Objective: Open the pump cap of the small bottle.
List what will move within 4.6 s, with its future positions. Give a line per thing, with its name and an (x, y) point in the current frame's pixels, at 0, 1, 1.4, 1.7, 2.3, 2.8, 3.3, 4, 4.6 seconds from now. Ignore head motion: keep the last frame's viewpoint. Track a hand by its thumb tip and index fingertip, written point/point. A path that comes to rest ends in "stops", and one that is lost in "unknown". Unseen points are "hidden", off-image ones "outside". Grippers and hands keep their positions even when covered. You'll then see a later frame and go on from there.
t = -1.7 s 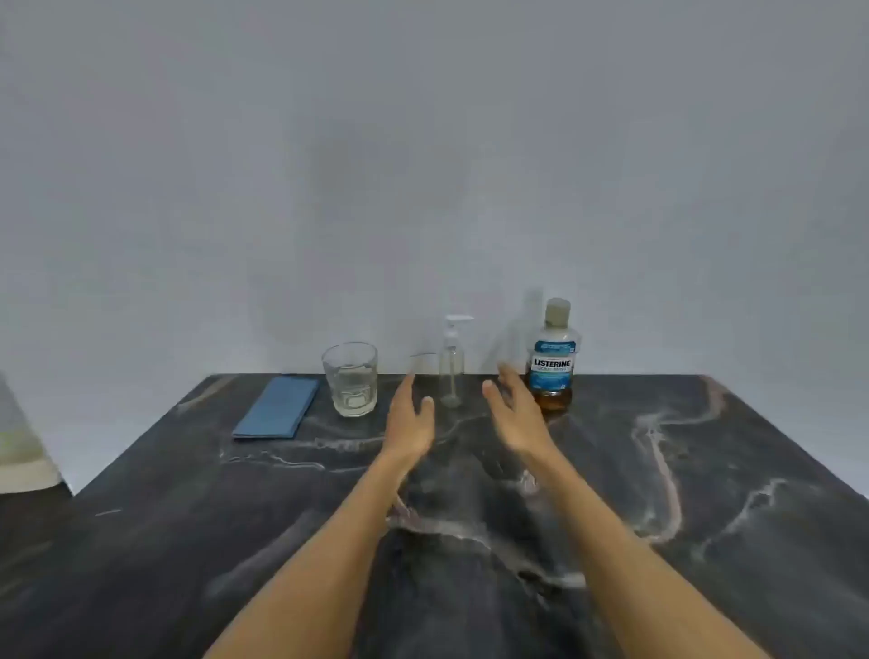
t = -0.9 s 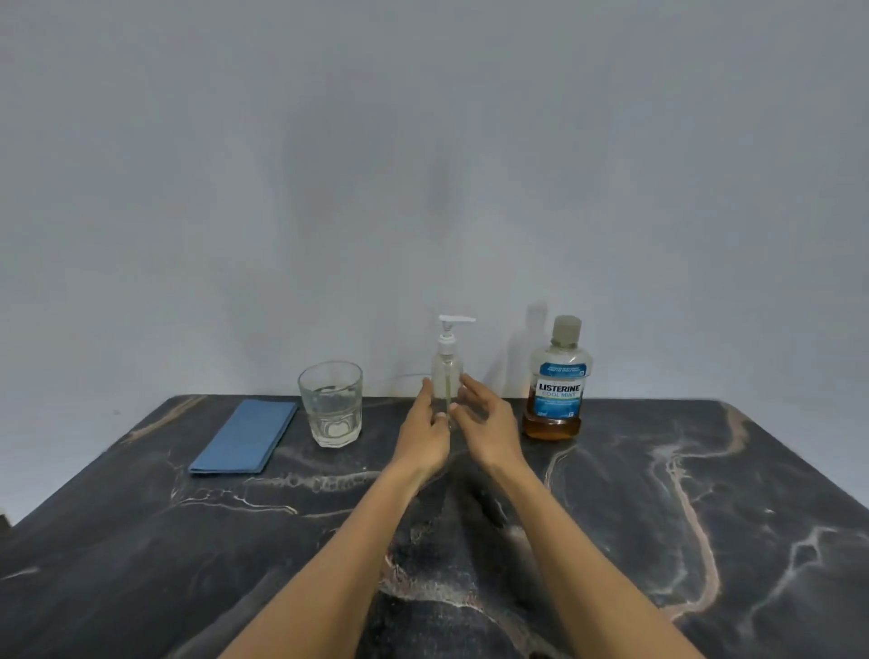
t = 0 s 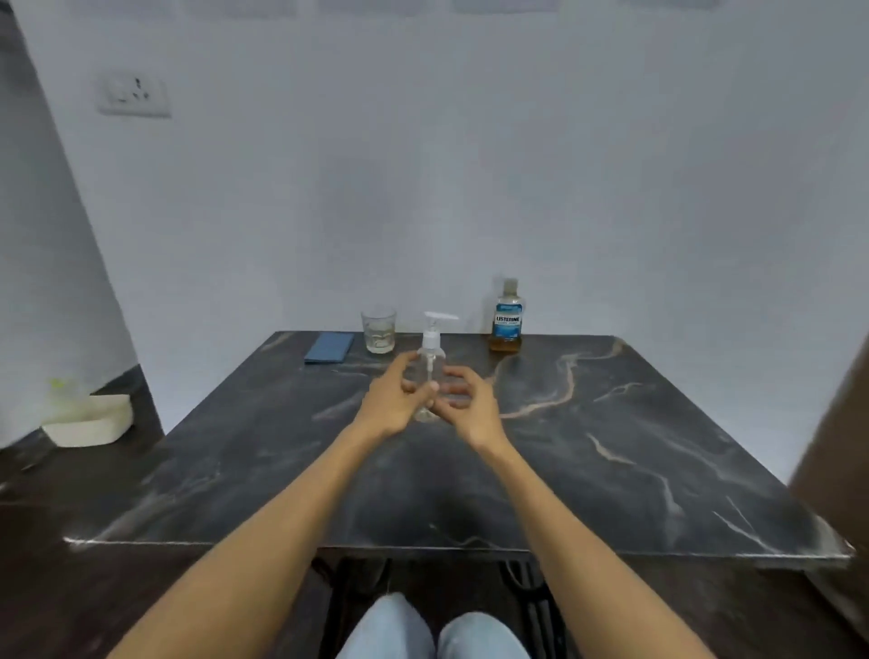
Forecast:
small clear plastic bottle: (429, 385) (445, 439) (446, 443) stops
white pump cap with tube: (432, 336) (444, 398) stops
left hand: (438, 381)/(423, 351) (455, 445)/(437, 415) (455, 446)/(445, 420) (457, 446)/(445, 419) (448, 448)/(442, 416) stops
right hand: (426, 398)/(440, 371) (450, 454)/(452, 423) (462, 461)/(455, 424) (469, 435)/(463, 414) (434, 395)/(448, 399) (443, 399)/(446, 399) (424, 400)/(444, 392) (431, 398)/(439, 386) (427, 403)/(452, 404)

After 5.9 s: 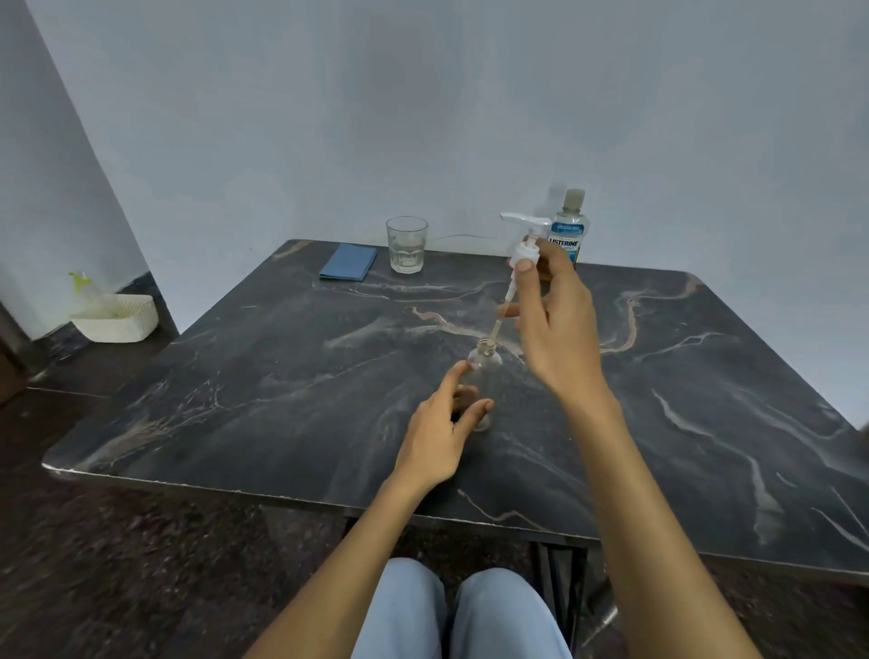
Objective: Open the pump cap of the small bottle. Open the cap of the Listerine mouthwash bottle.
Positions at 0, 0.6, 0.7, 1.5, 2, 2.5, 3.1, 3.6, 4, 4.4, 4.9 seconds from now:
small clear plastic bottle: (482, 386) (481, 385) (483, 385) (479, 376) (475, 377) (465, 376) stops
white pump cap with tube: (525, 253) (544, 181) (500, 253) (442, 358) (441, 361) (429, 364) stops
left hand: (491, 400)/(471, 359) (491, 400)/(473, 360) (493, 400)/(473, 361) (489, 398)/(475, 360) (487, 397)/(475, 370) (477, 391)/(467, 367) (482, 392)/(464, 366) (493, 408)/(435, 356) (622, 374)/(576, 319) (573, 273)/(532, 264) (543, 260)/(524, 244)
right hand: (525, 254)/(520, 240) (541, 184)/(542, 155) (492, 264)/(494, 242) (453, 372)/(440, 348) (455, 369)/(444, 354) (447, 372)/(436, 362) (455, 370)/(449, 349) (580, 381)/(583, 346) (628, 357)/(639, 320) (604, 277)/(629, 256) (576, 261)/(595, 251)

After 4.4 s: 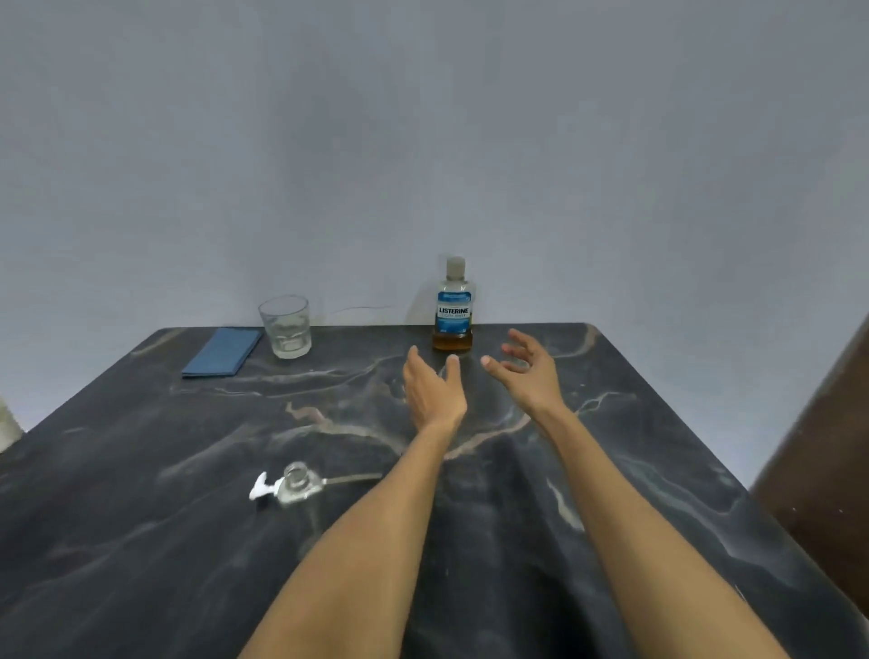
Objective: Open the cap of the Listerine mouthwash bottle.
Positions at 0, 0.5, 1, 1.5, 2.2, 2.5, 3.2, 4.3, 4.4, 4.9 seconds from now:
Listerine mouthwash bottle: (454, 311) (454, 311) (463, 306) (500, 302) (488, 486) (464, 505) (445, 495) stops
translucent Listerine cap: (456, 268) (456, 268) (467, 261) (511, 228) (506, 396) (480, 419) (451, 414) (442, 425) stops
left hand: (451, 353)/(411, 344) (436, 330)/(416, 313) (447, 322)/(441, 304) (470, 325)/(472, 301) (463, 505)/(450, 446) (435, 525)/(425, 468) (424, 516)/(414, 462) (431, 527)/(425, 481) stops
right hand: (481, 356)/(509, 328) (469, 329)/(490, 314) (471, 320)/(478, 307) (511, 325)/(516, 306) (503, 505)/(515, 468) (482, 527)/(491, 487) (461, 515)/(471, 477) (395, 424)/(470, 378) (397, 419)/(467, 380) (439, 428)/(470, 391)

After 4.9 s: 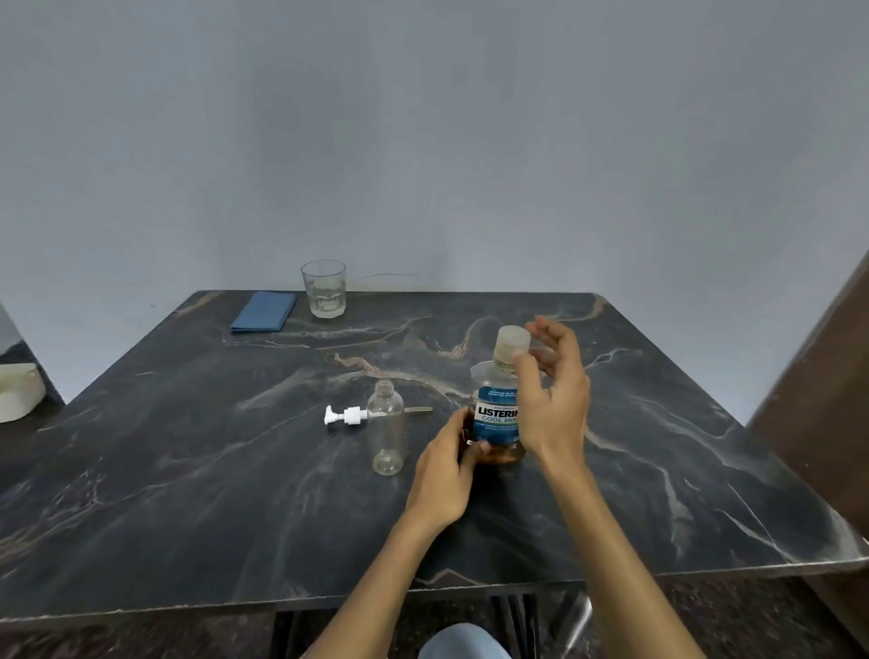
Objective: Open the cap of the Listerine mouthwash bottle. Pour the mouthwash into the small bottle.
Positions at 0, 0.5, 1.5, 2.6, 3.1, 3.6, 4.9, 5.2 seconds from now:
translucent Listerine cap: (512, 344) (512, 342) (511, 342) (582, 430) (569, 442) stops
left hand: (482, 440)/(481, 408) (481, 440)/(482, 409) (483, 440)/(482, 410) (485, 442)/(478, 407) (484, 441)/(477, 406) (487, 441)/(476, 405) (419, 420)/(340, 363) (422, 440)/(348, 373)
right hand: (511, 344)/(531, 319) (510, 348)/(524, 314) (488, 333)/(525, 314) (558, 420)/(569, 395) (553, 445)/(576, 411) (577, 426)/(656, 399) (454, 408)/(521, 360) (454, 407)/(535, 356)

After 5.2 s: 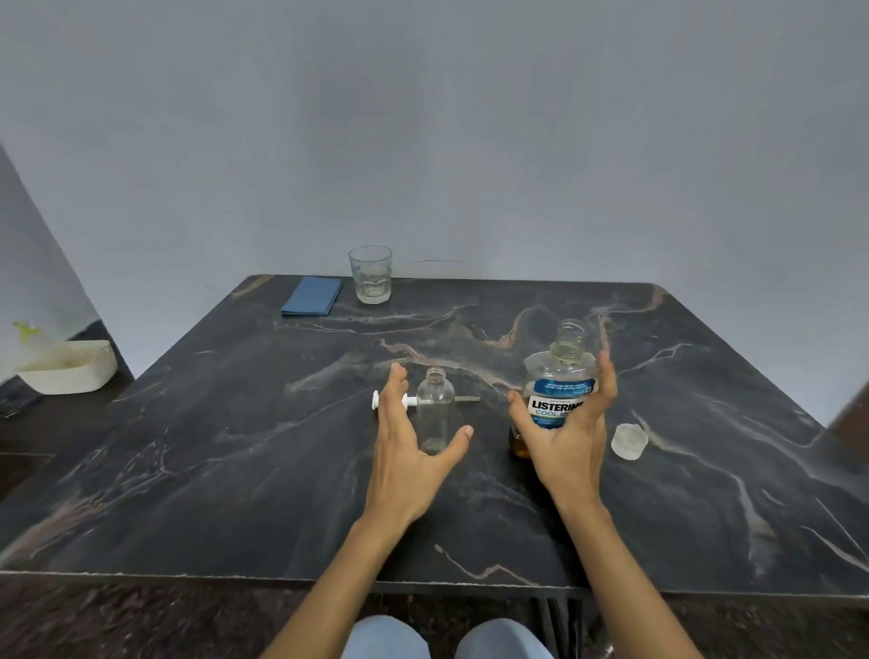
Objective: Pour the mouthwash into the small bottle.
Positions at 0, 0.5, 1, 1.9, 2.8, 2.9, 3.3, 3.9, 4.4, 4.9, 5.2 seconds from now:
Listerine mouthwash bottle: (558, 402) (558, 401) (558, 400) (498, 392) (516, 391) (518, 389) (521, 386) (520, 382) stops
left hand: (474, 431)/(400, 359) (462, 430)/(425, 372) (463, 434)/(440, 406) (462, 436)/(440, 403) (463, 435)/(440, 403) (463, 434)/(440, 403) (463, 434)/(439, 401) stops
right hand: (507, 398)/(598, 347) (508, 397)/(596, 350) (509, 397)/(589, 348) (479, 429)/(488, 346) (495, 426)/(495, 343) (493, 423)/(495, 341) (497, 420)/(494, 339) (490, 409)/(489, 329) (491, 407)/(490, 327) stops

